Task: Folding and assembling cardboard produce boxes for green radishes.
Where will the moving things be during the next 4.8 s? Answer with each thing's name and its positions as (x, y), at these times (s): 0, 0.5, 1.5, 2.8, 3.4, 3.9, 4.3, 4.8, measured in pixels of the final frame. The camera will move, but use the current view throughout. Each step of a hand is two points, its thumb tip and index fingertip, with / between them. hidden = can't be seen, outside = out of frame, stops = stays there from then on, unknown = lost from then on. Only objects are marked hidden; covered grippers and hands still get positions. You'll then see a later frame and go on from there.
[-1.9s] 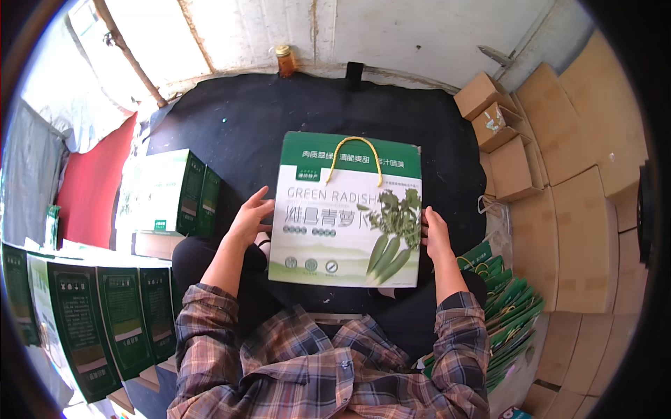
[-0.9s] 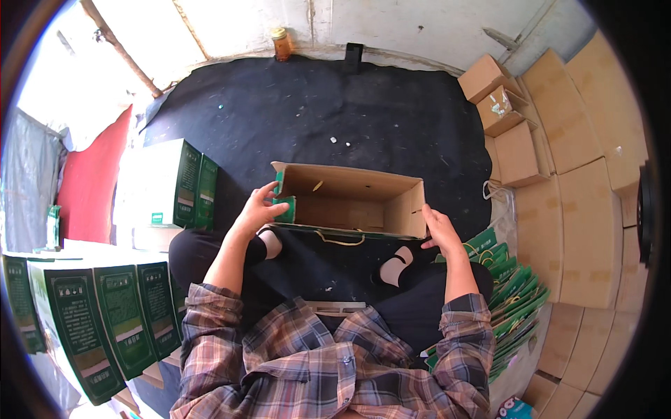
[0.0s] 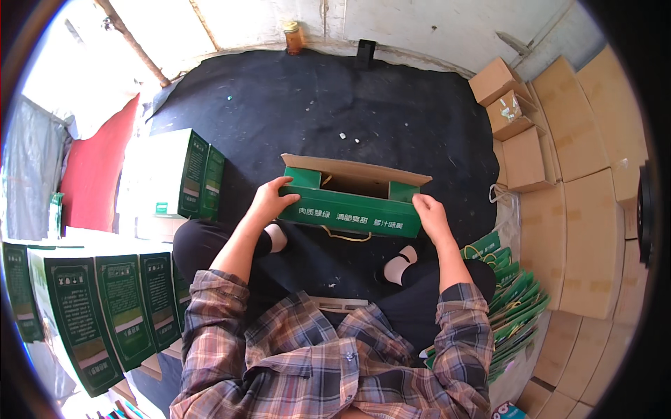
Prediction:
green and white radish box: (352, 199) (349, 195) (351, 197) (107, 157) (127, 179) stops
green and white radish box: hidden hidden hidden hidden hidden hidden (469, 408) (453, 407)
left hand: (298, 200)/(293, 180) (308, 226)/(312, 188) (306, 221)/(314, 189) (144, 168)/(153, 170) (147, 200)/(155, 204) (140, 202)/(122, 210) (235, 178)/(235, 155) (234, 166)/(229, 140)
right hand: (411, 201)/(413, 197) (396, 237)/(396, 202) (396, 237)/(396, 203) (487, 234)/(490, 218) (490, 241)/(490, 233) (485, 244)/(486, 235) (487, 281)/(486, 277) (439, 402)/(438, 400)

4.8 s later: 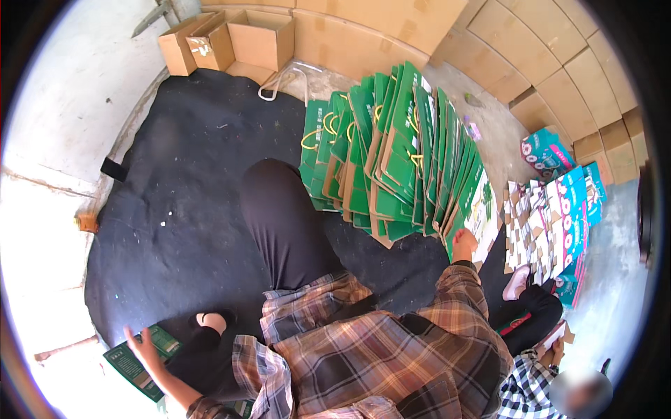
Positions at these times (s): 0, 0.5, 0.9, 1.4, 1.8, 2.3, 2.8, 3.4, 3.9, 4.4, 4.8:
green and white radish box: (477, 218) (460, 218) (473, 214) (479, 203) (326, 36) (53, 293) (115, 298) (143, 287) (142, 287) (140, 288) (131, 296)
left hand: (142, 331)/(125, 325) (85, 392)/(82, 396) (179, 316)/(165, 305) (189, 311)/(178, 300) (178, 310)/(170, 300) (123, 328)/(126, 322) (123, 337)/(123, 321) (160, 324)/(154, 316) (162, 321)/(158, 314) (165, 323)/(156, 312) (156, 324)/(149, 318)
right hand: (465, 227)/(462, 227) (443, 247)/(437, 247) (469, 243)/(466, 247) (521, 175)/(517, 178) (475, 100)/(461, 88) (179, 121)/(174, 122) (188, 144)/(181, 138) (198, 155)/(205, 138) (180, 194)/(172, 177) (180, 188)/(181, 143) (187, 189)/(170, 160)

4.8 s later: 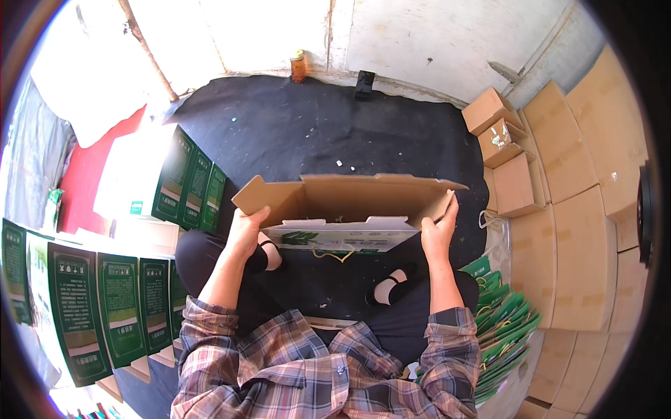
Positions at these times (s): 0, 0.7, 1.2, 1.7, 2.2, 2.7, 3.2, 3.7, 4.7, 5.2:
green and white radish box: (348, 213) (342, 213) (345, 223) (340, 220) (342, 218) (346, 218) (346, 218) (353, 226) (350, 205) (343, 226)
left hand: (271, 210)/(273, 198) (243, 190)/(246, 156) (289, 225)/(306, 212) (285, 220)/(283, 201) (304, 234)/(296, 204) (318, 243)/(311, 214) (317, 247)/(313, 222) (313, 232)/(302, 206) (272, 211)/(279, 211) (274, 218)/(276, 214)
right hand: (430, 218)/(449, 191) (431, 237)/(438, 210) (431, 242)/(440, 217) (405, 234)/(401, 229) (410, 222)/(405, 217) (391, 249)/(392, 221) (391, 252)/(391, 232) (426, 227)/(436, 211) (416, 236)/(409, 235) (409, 243)/(405, 240)

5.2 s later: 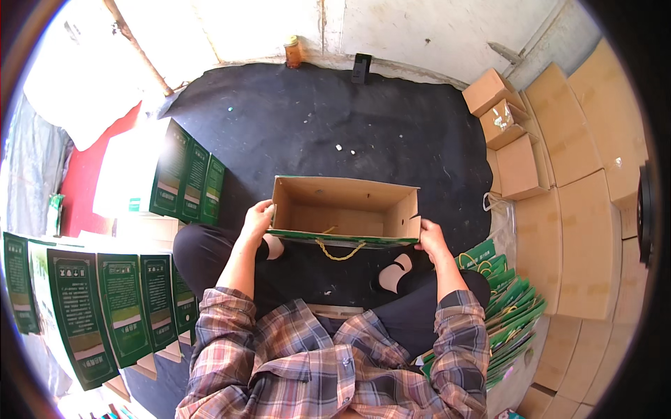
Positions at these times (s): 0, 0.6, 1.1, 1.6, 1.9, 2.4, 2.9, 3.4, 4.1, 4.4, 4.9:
green and white radish box: (345, 212) (345, 213) (347, 212) (346, 210) (346, 210) (349, 216) (348, 210) (346, 212) (327, 168) (196, 93) (83, 185)
left hand: (275, 206)/(277, 202) (295, 222)/(285, 203) (296, 231)/(289, 203) (299, 204)/(291, 195) (299, 207)/(295, 199) (311, 248)/(310, 202) (310, 235)/(315, 207) (313, 235)/(319, 202) (318, 208)/(295, 182) (203, 139)/(208, 143) (106, 179)/(120, 183)
right hand: (413, 227)/(409, 225) (407, 237)/(410, 217) (413, 209)/(406, 210) (397, 235)/(409, 200) (389, 234)/(401, 202) (383, 252)/(393, 211) (387, 247)/(388, 217) (388, 250)/(388, 218) (465, 218)/(468, 200) (492, 230)/(494, 217) (485, 247)/(484, 239)

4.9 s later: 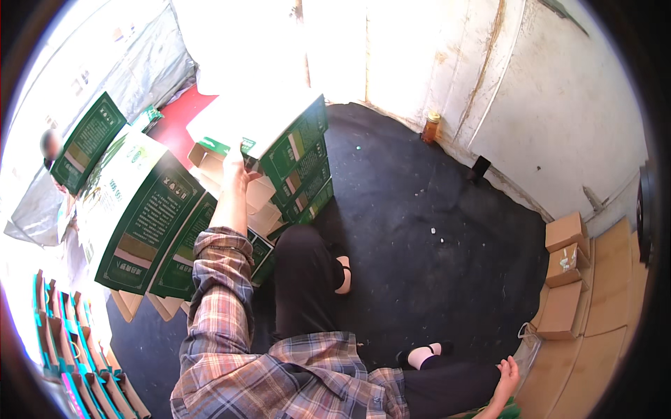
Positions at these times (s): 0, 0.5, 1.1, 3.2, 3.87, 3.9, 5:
green and white radish box: (262, 134) (270, 131) (298, 137) stops
green and white radish box: hidden hidden hidden outside (518, 325) (508, 314) (448, 276)
left hand: (240, 137)/(247, 148) (228, 137)/(238, 149) (205, 135)/(198, 127) (378, 257)/(385, 251) (389, 232)/(389, 233) (390, 229)/(390, 230) (380, 216)/(389, 218)
right hand: (507, 362)/(509, 356) (508, 366)/(509, 360) (496, 378)/(497, 374) outside (527, 410)/(534, 397) (529, 396)/(535, 383) (518, 313)/(515, 312)

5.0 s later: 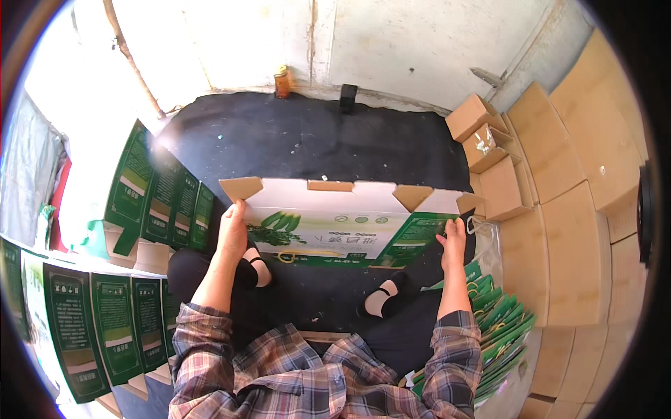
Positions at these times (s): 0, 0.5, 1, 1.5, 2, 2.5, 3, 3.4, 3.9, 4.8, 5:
green and white radish box: (346, 222) (350, 236) (358, 243) (334, 225) (330, 230) (329, 243) (324, 235) (330, 233) (329, 230) (328, 243) (326, 258)
left hand: (242, 202)/(254, 198) (261, 228)/(265, 217) (284, 255)/(289, 242) (251, 225)/(251, 215) (233, 207)/(226, 175) (280, 250)/(287, 231) (275, 237)/(270, 213) (286, 269)/(281, 222) (297, 251)/(299, 224) (272, 232)/(260, 211) (247, 222)/(255, 230)
right hand: (451, 219)/(446, 219) (442, 220)/(446, 212) (411, 227)/(455, 212) (423, 245)/(434, 211) (415, 254)/(421, 223) (412, 257)/(418, 232) (386, 252)/(385, 239) (390, 246)/(387, 237) (376, 263)/(376, 233) (405, 238)/(414, 225) (400, 241)/(392, 253)

